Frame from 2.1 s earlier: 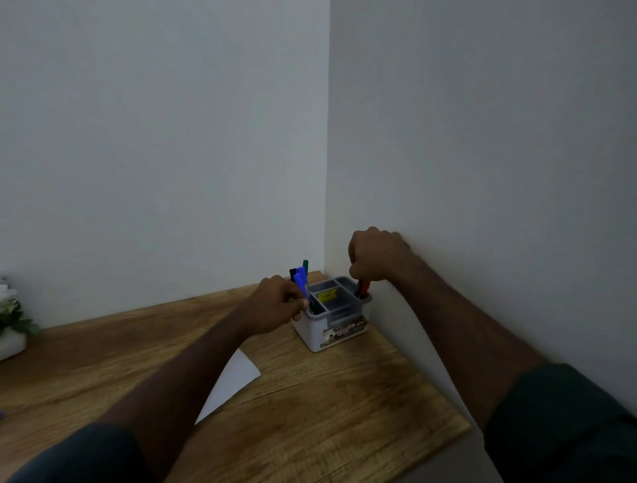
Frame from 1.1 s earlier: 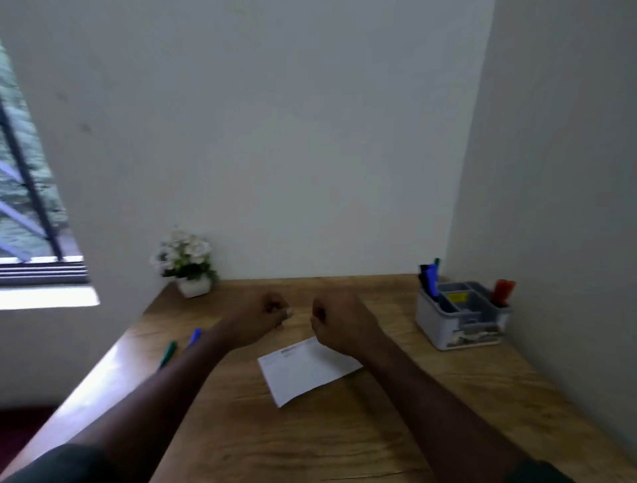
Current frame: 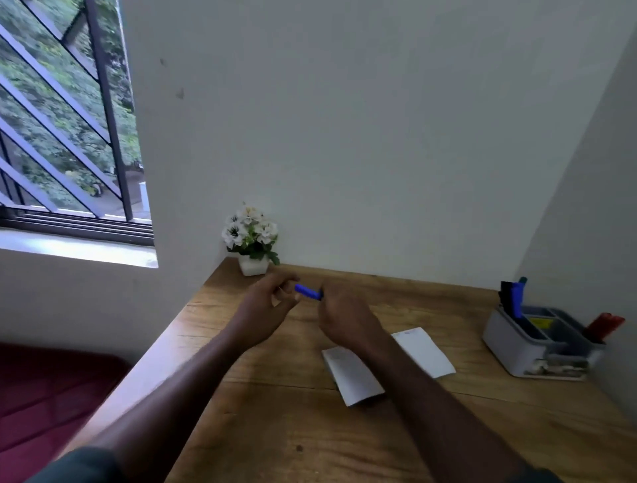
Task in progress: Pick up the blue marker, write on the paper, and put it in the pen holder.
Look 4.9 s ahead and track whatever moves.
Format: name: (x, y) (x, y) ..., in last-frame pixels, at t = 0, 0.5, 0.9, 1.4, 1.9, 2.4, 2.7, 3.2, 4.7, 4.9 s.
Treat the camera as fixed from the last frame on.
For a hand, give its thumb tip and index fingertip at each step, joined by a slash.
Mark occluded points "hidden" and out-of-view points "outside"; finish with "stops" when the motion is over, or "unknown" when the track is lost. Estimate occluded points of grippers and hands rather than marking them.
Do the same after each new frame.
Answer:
blue marker: (317, 295) (364, 305) (403, 306) (405, 339) stops
blue marker cap: (307, 292) (355, 303) (350, 315) (362, 336) (356, 339) stops
left hand: (297, 297)/(299, 279) (350, 303)/(359, 306) (340, 311)/(361, 310) (360, 337)/(359, 326) (357, 344)/(359, 327) stops
right hand: (322, 296)/(319, 294) (362, 303)/(372, 307) (405, 304)/(387, 286) (381, 328)/(377, 336) (376, 339)/(383, 348) (373, 339)/(383, 349) (374, 339)/(385, 348) stops

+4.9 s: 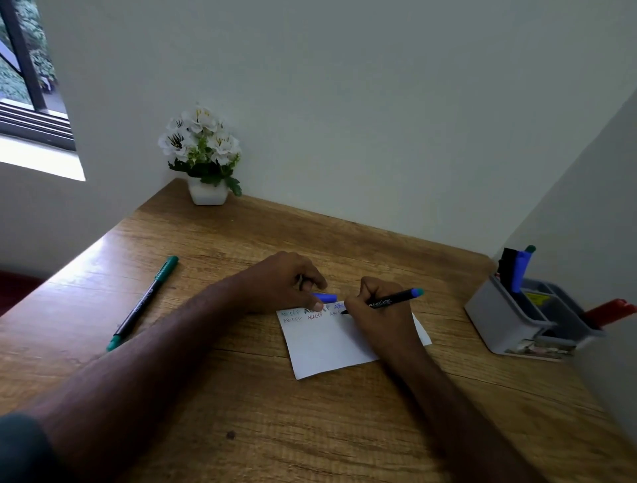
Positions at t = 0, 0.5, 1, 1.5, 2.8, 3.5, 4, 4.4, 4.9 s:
blue marker: (383, 302) (387, 300) (386, 300) (386, 299) (395, 292) (442, 259) (624, 252) (611, 287) (587, 309)
blue marker cap: (325, 298) (325, 298) (325, 298) (324, 298) (351, 284) (404, 268) outside outside (596, 304)
left hand: (323, 304)/(328, 283) (323, 303)/(328, 283) (322, 303)/(328, 284) (322, 303)/(328, 284) (339, 279)/(348, 284) (364, 283)/(374, 294) (505, 274)/(493, 285) (556, 286)/(551, 299) (505, 280)/(505, 291)
right hand: (348, 297)/(361, 311) (351, 296)/(365, 311) (352, 295)/(364, 309) (353, 296)/(365, 309) (366, 281)/(367, 291) (417, 264)/(404, 255) outside (613, 276)/(621, 274) (605, 248)/(606, 264)

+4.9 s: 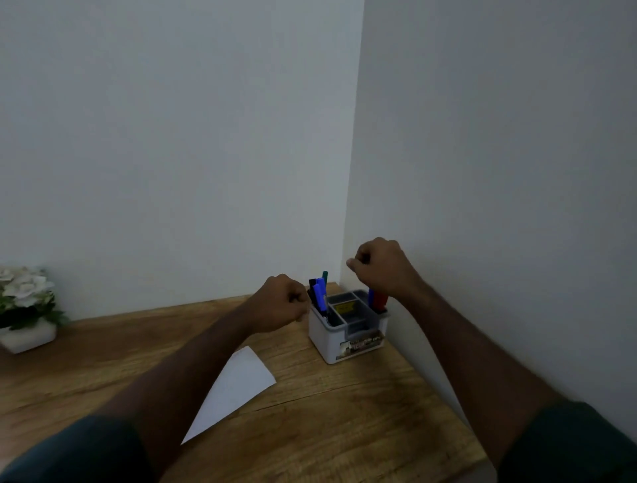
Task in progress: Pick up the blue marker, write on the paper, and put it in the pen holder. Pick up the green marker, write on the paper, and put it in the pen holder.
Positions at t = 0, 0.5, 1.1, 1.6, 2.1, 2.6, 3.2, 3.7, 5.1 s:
green marker: outside outside outside outside (145, 326) (205, 324) (200, 356) (196, 355) (192, 357)
green marker cap: outside outside outside (82, 388) (184, 342) (199, 355) (196, 375) stops
left hand: (302, 307)/(303, 315) (133, 359)/(141, 371) outside (12, 391)/(32, 407) (165, 358)/(166, 354) (180, 359)/(191, 353) (189, 384)/(189, 366) stops
right hand: (350, 259)/(358, 268) (164, 345)/(176, 354) outside (56, 353)/(37, 357) (191, 307)/(179, 321) (227, 308)/(234, 314) (211, 369)/(215, 376) stops

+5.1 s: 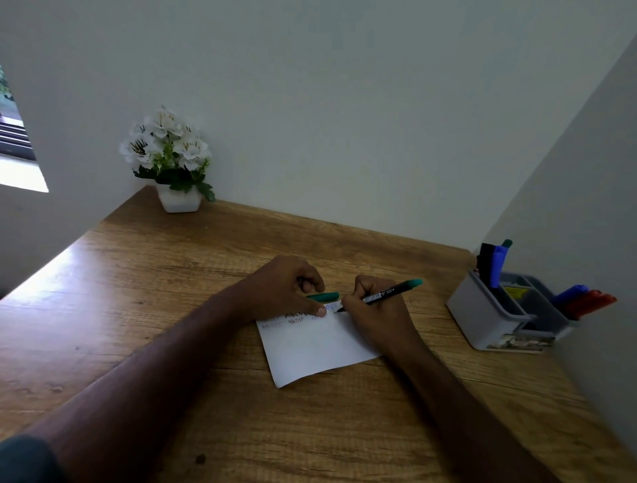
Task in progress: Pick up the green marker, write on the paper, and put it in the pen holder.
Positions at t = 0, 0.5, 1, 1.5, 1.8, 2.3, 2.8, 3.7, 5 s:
green marker: (381, 296) (382, 295) (382, 295) (384, 294) (386, 294) (387, 294) (388, 292) (403, 290) (395, 282)
green marker cap: (324, 298) (324, 297) (323, 297) (324, 297) (324, 298) (324, 297) (324, 297) (327, 297) (346, 281)
left hand: (326, 309)/(325, 288) (326, 309)/(325, 288) (326, 309)/(325, 286) (326, 309)/(325, 288) (326, 309)/(326, 288) (325, 309)/(325, 287) (325, 309)/(325, 287) (325, 301)/(325, 287) (335, 276)/(336, 287)
right hand: (345, 298)/(358, 309) (347, 298)/(361, 308) (347, 298)/(360, 309) (348, 297)/(361, 307) (349, 297)/(360, 307) (351, 297)/(363, 307) (353, 295)/(365, 306) (367, 282)/(370, 289) (362, 276)/(371, 284)

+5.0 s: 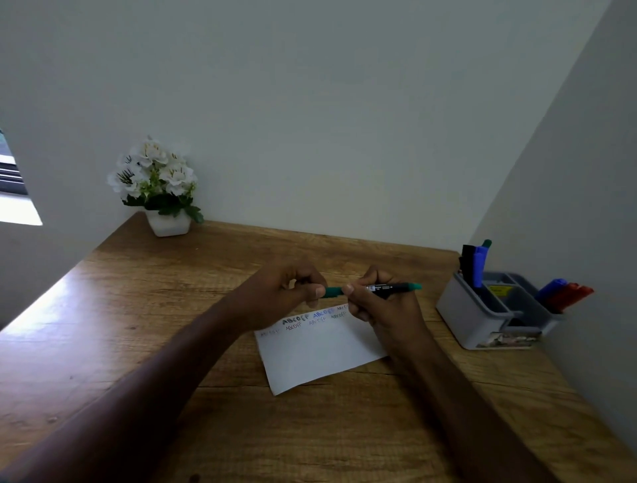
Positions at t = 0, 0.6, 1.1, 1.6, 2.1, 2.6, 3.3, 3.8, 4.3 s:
green marker: (378, 290) (377, 265) (432, 262) (618, 237) (578, 257) (548, 272) (548, 272) hidden hidden
green marker cap: (331, 292) (343, 285) (466, 279) outside (595, 249) (549, 269) (549, 269) hidden hidden
grey pen holder: (497, 312) (497, 312) (497, 312) (497, 312) (497, 312) (495, 310) (472, 265) stops
white sheet of paper: (322, 347) (322, 347) (322, 347) (322, 347) (322, 347) (322, 347) (322, 347) (322, 347) (336, 333)
left hand: (321, 288)/(322, 299) (327, 291)/(331, 296) (401, 283)/(399, 289) (484, 292)/(481, 305) (479, 308)/(471, 317) (481, 299)/(483, 294) (447, 244)/(458, 256) (377, 288)/(372, 274) (299, 337)/(298, 303)
right hand: (345, 286)/(355, 293) (358, 274)/(348, 268) (442, 260)/(444, 263) (620, 213)/(633, 227) (534, 255)/(534, 269) (602, 258)/(549, 276) (544, 223)/(506, 243) (435, 298)/(440, 269) (378, 343)/(369, 322)

